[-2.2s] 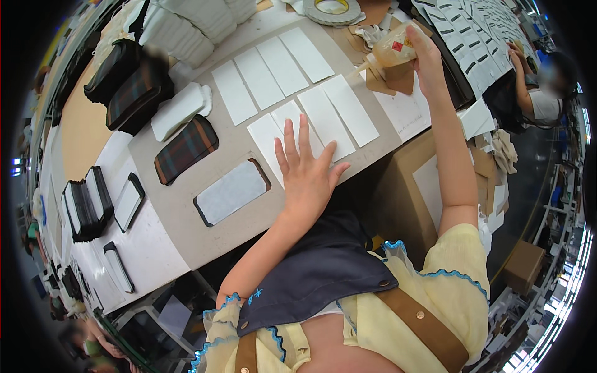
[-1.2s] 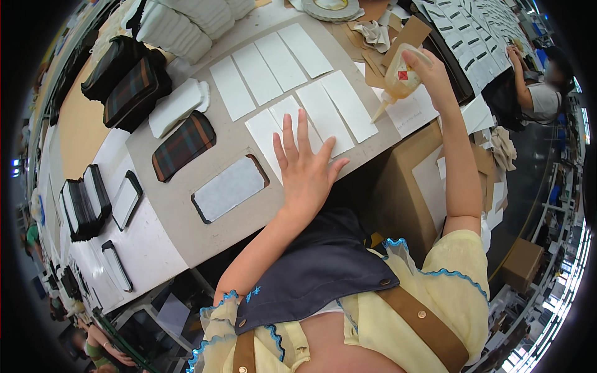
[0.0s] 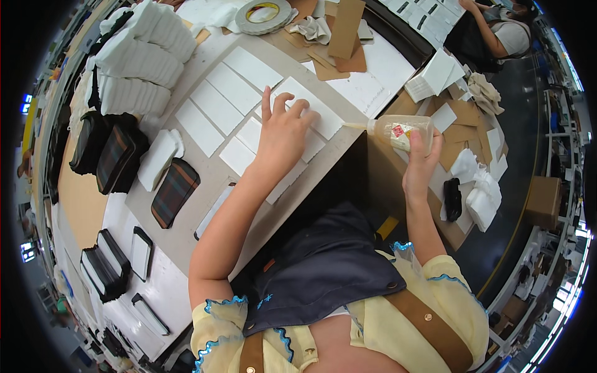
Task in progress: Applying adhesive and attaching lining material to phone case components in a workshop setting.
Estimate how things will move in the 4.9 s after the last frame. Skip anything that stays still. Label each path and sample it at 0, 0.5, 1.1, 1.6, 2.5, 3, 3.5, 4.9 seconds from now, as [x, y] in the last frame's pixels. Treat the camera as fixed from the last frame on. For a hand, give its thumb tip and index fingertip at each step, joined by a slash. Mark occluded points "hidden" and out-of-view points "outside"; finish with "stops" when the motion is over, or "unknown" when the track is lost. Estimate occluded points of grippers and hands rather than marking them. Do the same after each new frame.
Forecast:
translucent glue squeeze bottle: [400, 132] [390, 147] [368, 167] [360, 176] [339, 186] [358, 79] [339, 81] [311, 110]
left hand: [290, 126]/[314, 118] [303, 144]/[317, 120] [301, 143]/[314, 120] [281, 158]/[276, 107] [263, 174]/[242, 126] [324, 139]/[313, 117] [330, 144]/[313, 117] [301, 174]/[273, 149]
right hand: [416, 131]/[422, 124] [405, 143]/[410, 134] [381, 164]/[392, 150] [365, 179]/[385, 160] [366, 178]/[354, 163] [367, 78]/[379, 73] [344, 79]/[362, 73] [314, 109]/[332, 96]

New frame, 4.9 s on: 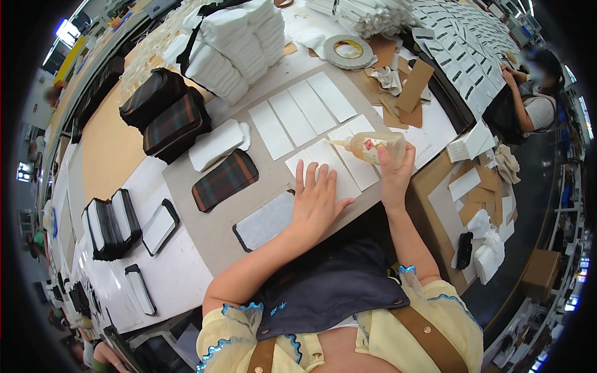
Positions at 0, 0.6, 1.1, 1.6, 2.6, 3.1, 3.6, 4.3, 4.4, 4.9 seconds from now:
translucent glue squeeze bottle: [375, 147] [363, 151] [341, 160] [330, 75] [279, 72] [289, 93] [311, 72] [298, 68] [300, 73] [321, 96]
left hand: [349, 200]/[331, 172] [336, 206]/[316, 178] [333, 209]/[314, 182] [304, 183]/[285, 158] [291, 171]/[281, 158] [283, 170]/[275, 157] [262, 176]/[272, 148] [268, 172]/[283, 157] stops
right hand: [380, 147]/[393, 141] [374, 148]/[380, 144] [343, 160]/[361, 150] [351, 59]/[338, 59] [272, 57]/[287, 56] [282, 78]/[296, 74] [312, 55]/[310, 63] [293, 52]/[305, 54] [295, 56]/[307, 57] [318, 75]/[322, 77]

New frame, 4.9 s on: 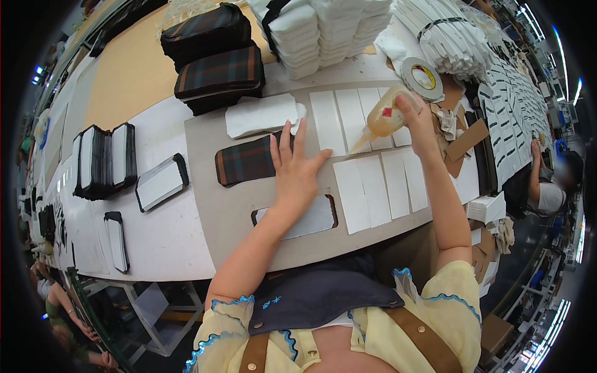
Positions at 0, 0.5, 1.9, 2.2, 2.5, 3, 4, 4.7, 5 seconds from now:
translucent glue squeeze bottle: [389, 112] [382, 67] [398, 72] [400, 81] [405, 101] [410, 76] [411, 115] [416, 73] [417, 83]
right hand: [399, 93]/[395, 93] [393, 54]/[394, 57] [411, 57]/[411, 62] [409, 66]/[408, 70] [413, 83]/[412, 87] [426, 64]/[420, 66] [422, 96]/[417, 98] [428, 60]/[427, 64] [426, 68]/[426, 73]

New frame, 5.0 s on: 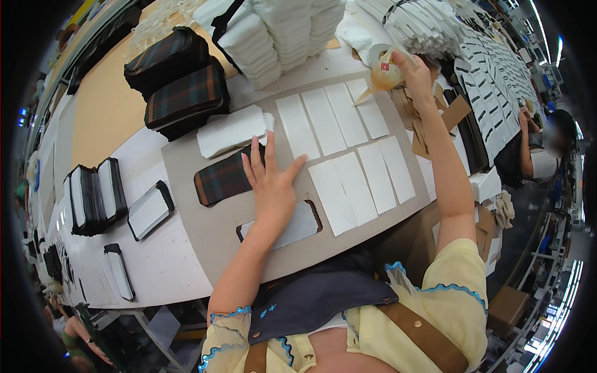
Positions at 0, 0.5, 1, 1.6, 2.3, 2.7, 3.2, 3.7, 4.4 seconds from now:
translucent glue squeeze bottle: [387, 70] [404, 102] [391, 61] [397, 77] [399, 73] [396, 79] [409, 62] [405, 64] [425, 106]
right hand: [393, 53]/[396, 58] [413, 82]/[409, 84] [402, 46]/[402, 49] [402, 61]/[404, 65] [415, 60]/[410, 63] [403, 64]/[402, 67] [423, 51]/[419, 54] [413, 50]/[413, 56] [437, 91]/[432, 92]

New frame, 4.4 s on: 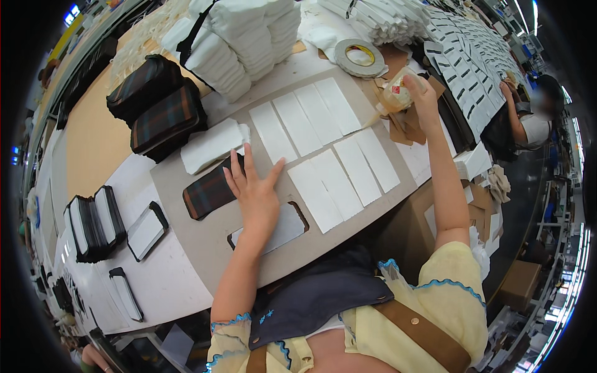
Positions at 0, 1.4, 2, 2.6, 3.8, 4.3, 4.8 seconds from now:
translucent glue squeeze bottle: [397, 93] [390, 152] [369, 160] [346, 169] [377, 84] [365, 86] [352, 88]
right hand: [406, 76]/[403, 78] [393, 152]/[409, 150] [366, 162]/[392, 155] [341, 175]/[370, 160] [380, 77]/[391, 82] [366, 80]/[382, 82] [352, 83]/[367, 84]

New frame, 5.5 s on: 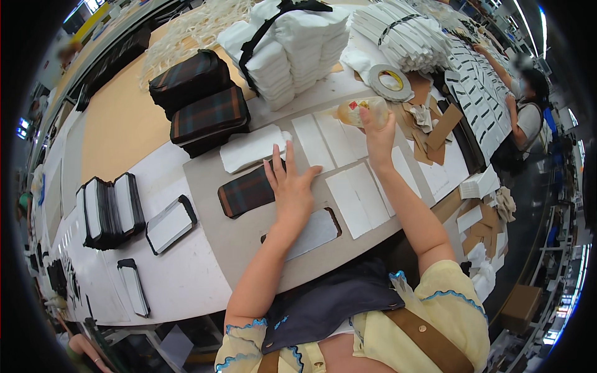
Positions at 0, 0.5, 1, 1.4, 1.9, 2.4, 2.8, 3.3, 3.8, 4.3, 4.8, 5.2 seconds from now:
translucent glue squeeze bottle: [360, 113] [339, 115] [440, 130] [364, 122] [348, 117] [400, 96] [447, 158] [448, 172] stops
white rectangular lining strip: [349, 205] [349, 205] [349, 205] [349, 205] [349, 205] [349, 205] [349, 205] [346, 204] [359, 232] [317, 266] [299, 237] [297, 235]
left hand: [301, 180]/[319, 171] [307, 178]/[321, 171] [309, 173]/[320, 167] [306, 176]/[321, 168] [309, 176]/[322, 168] [309, 174]/[322, 167] [294, 170]/[304, 150] [266, 246]/[274, 230] [292, 259]/[285, 241] [306, 267]/[300, 263] [265, 260]/[257, 250] [268, 259]/[265, 249]
right hand: [363, 108]/[374, 108] [339, 112]/[352, 110] [463, 137]/[448, 124] [370, 117]/[379, 116] [347, 114]/[366, 111] [429, 100]/[411, 90] [464, 161]/[455, 160] [352, 241]/[359, 210] [383, 248]/[387, 244] [338, 269]/[335, 242] [325, 241]/[311, 220] [322, 238]/[306, 219]

